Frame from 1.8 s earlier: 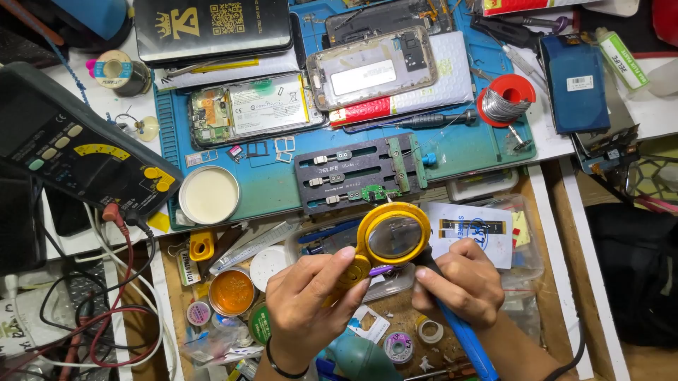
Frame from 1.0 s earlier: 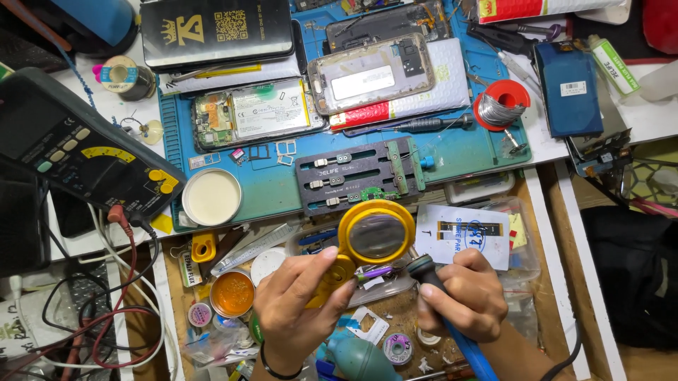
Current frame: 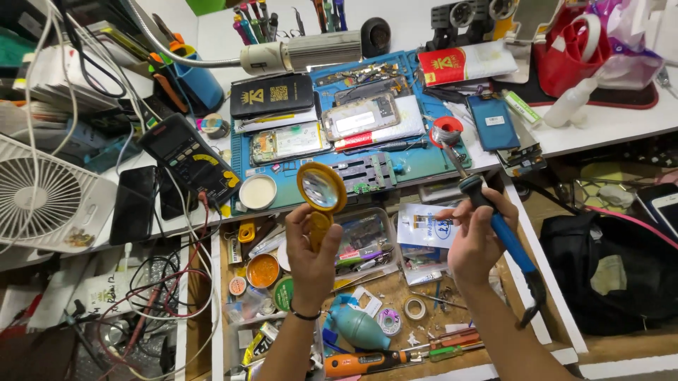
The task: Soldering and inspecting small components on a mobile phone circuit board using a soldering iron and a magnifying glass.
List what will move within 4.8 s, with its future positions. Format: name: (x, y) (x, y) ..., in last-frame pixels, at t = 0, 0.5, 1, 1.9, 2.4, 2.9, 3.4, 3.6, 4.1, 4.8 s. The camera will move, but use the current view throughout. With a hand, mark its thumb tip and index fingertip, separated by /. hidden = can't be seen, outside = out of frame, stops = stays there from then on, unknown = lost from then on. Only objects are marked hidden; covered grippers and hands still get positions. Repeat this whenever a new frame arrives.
yellow folding magnifying glass: (321, 201) (299, 216) (238, 251) (340, 251) (366, 221) (349, 231) (349, 243) (344, 241) (342, 320) (642, 250)
blue-handled soldering iron: (494, 217) (447, 241) (343, 241) (394, 248) (404, 238) (391, 246) (398, 255) (396, 236) (259, 240) outside
left hand: (334, 227)/(316, 205) (319, 236)/(299, 223) (255, 263)/(249, 252) (355, 267)/(335, 244) (374, 282)/(343, 254) (397, 286)/(416, 288) (392, 268)/(416, 280) (395, 259)/(412, 271) (279, 283)/(273, 265) outside/(17, 334)
right hand: (487, 208)/(484, 194) (433, 224)/(434, 209) (315, 234)/(309, 218) (367, 264)/(373, 254) (375, 244)/(389, 238) (368, 253)/(375, 239) (372, 259)/(380, 238) (364, 268)/(400, 234) (362, 329)/(334, 294) (654, 272)/(608, 214)

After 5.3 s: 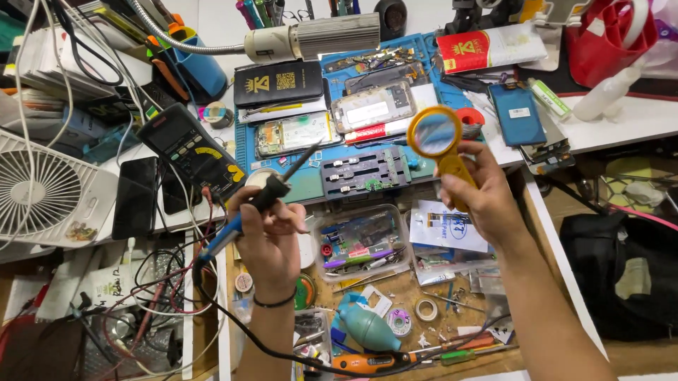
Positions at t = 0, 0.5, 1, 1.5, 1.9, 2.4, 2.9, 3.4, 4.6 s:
yellow folding magnifying glass: (444, 151) (403, 199) (410, 210) (409, 214) stops
blue-handled soldering iron: (254, 208) (292, 222) (311, 231) (319, 229) (325, 232) (330, 231) stops
left hand: (245, 208)/(254, 190) (304, 214)/(298, 208) (324, 226)/(317, 220) (330, 226)/(324, 220) (337, 228)/(333, 222) (341, 228)/(336, 222) stops
right hand: (447, 179)/(452, 145) (426, 211)/(425, 194) (435, 213)/(436, 199) (436, 216)/(438, 202) stops

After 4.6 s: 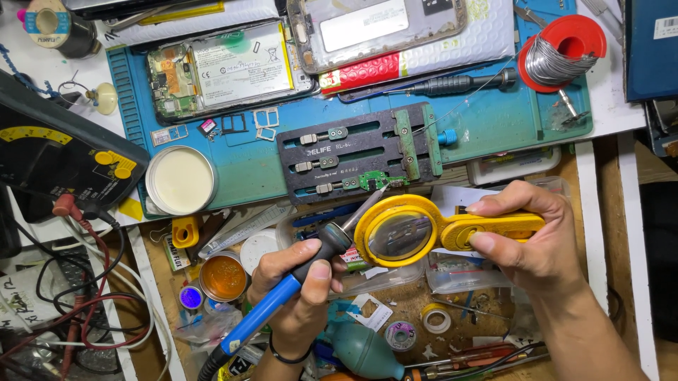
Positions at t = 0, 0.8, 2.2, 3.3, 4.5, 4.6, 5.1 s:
blue-handled soldering iron: (305, 271) (305, 271) (305, 270) (306, 271) (277, 276) (277, 274) (289, 272)
left hand: (322, 266)/(315, 249) (324, 266)/(316, 250) (323, 266)/(315, 250) (322, 267)/(314, 251) (295, 268)/(283, 252) (293, 266)/(281, 251) (304, 267)/(294, 251)
right hand: (480, 238)/(480, 210) (480, 238)/(481, 210) (480, 238)/(480, 211) (480, 239)/(481, 211) (483, 237)/(484, 212) (482, 239)/(483, 212) (495, 235)/(495, 208)

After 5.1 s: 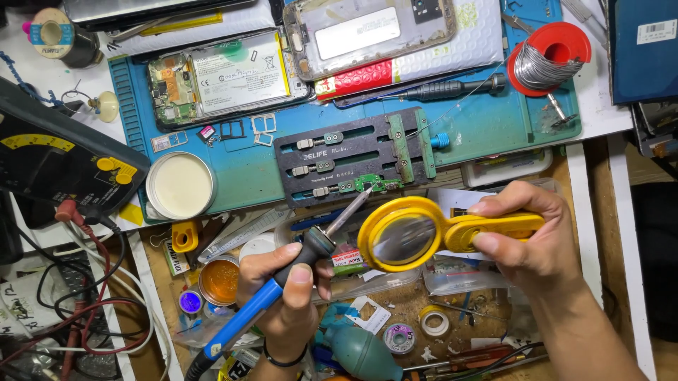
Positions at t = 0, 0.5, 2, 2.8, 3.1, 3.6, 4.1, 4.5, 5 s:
yellow folding magnifying glass: (434, 233) (586, 120) (554, 135) (552, 136) stops
blue-handled soldering iron: (287, 275) (308, 253) (327, 225) (326, 225) (327, 225) (329, 223) (328, 223) (328, 223) (322, 225)
left hand: (302, 271)/(292, 255) (329, 250)/(320, 232) (352, 219)/(339, 199) (351, 219)/(339, 199) (352, 219)/(341, 199) (354, 220)/(342, 199) (352, 218)/(341, 197) (353, 219)/(342, 197) (345, 220)/(334, 200)
right hand: (488, 237)/(488, 210) (613, 161)/(627, 153) (588, 171)/(600, 156) (585, 173)/(597, 158) stops

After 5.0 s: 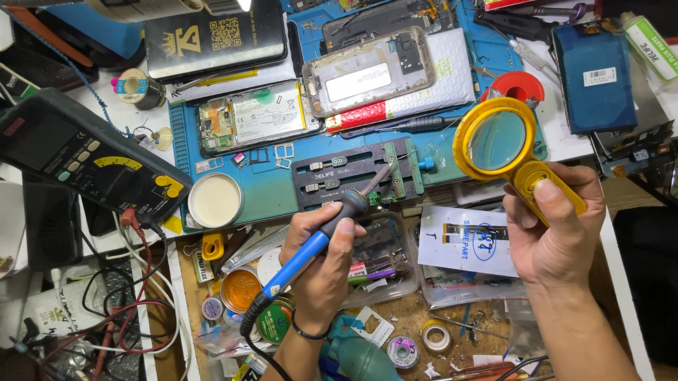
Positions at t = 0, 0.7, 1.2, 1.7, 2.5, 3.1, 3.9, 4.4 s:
yellow folding magnifying glass: (514, 160) outside (526, 130) (447, 121) (441, 134) (440, 134) (430, 137) (431, 136)
blue-handled soldering iron: (327, 230) (270, 277) (257, 279) (256, 278) (255, 279) (287, 276) (339, 261) (340, 258)
left hand: (346, 225)/(338, 210) (279, 276)/(279, 260) (272, 274)/(275, 260) (270, 272)/(270, 258) (270, 273)/(271, 259) (306, 274)/(300, 251) (361, 251)/(354, 230) (359, 248)/(352, 226)
right hand: (542, 187)/(552, 176) (665, 235)/(649, 201) (482, 151)/(491, 150) (441, 154)/(456, 145) (442, 162)/(458, 161) (434, 167)/(450, 161) (421, 170)/(442, 167) (421, 169)/(437, 162)

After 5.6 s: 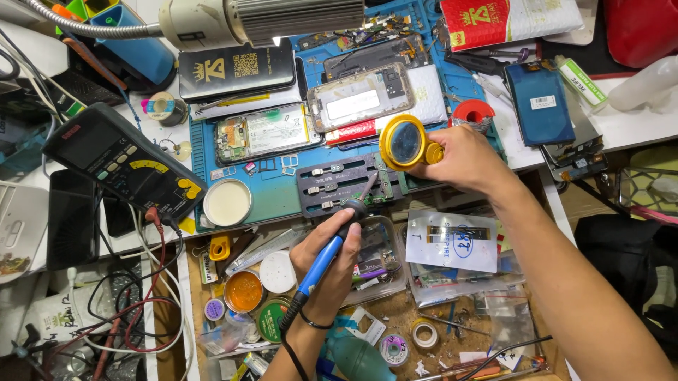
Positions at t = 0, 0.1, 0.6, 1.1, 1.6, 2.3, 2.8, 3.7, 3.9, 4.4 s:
yellow folding magnifying glass: (413, 146) (414, 146) (432, 132) (436, 189) (391, 244) (402, 242) (450, 189) (402, 212) stops
blue-handled soldering iron: (339, 236) (335, 237) (275, 234) (297, 262) (310, 266) (320, 268) (310, 273) (309, 272) (311, 274) (321, 275)
left hand: (355, 228)/(348, 210) (351, 229)/(344, 212) (281, 226)/(288, 218) (318, 255)/(309, 238) (326, 260)/(321, 247) (338, 263)/(334, 249) (327, 265)/(315, 251) (326, 265)/(311, 254) (328, 268)/(317, 255) (338, 267)/(330, 255)
right hand: (406, 173)/(425, 169) (405, 173)/(424, 170) (413, 163)/(418, 149) (428, 225)/(422, 205) (416, 261)/(408, 251) (425, 253)/(423, 253) (479, 214)/(470, 199) (435, 211)/(430, 206) stops

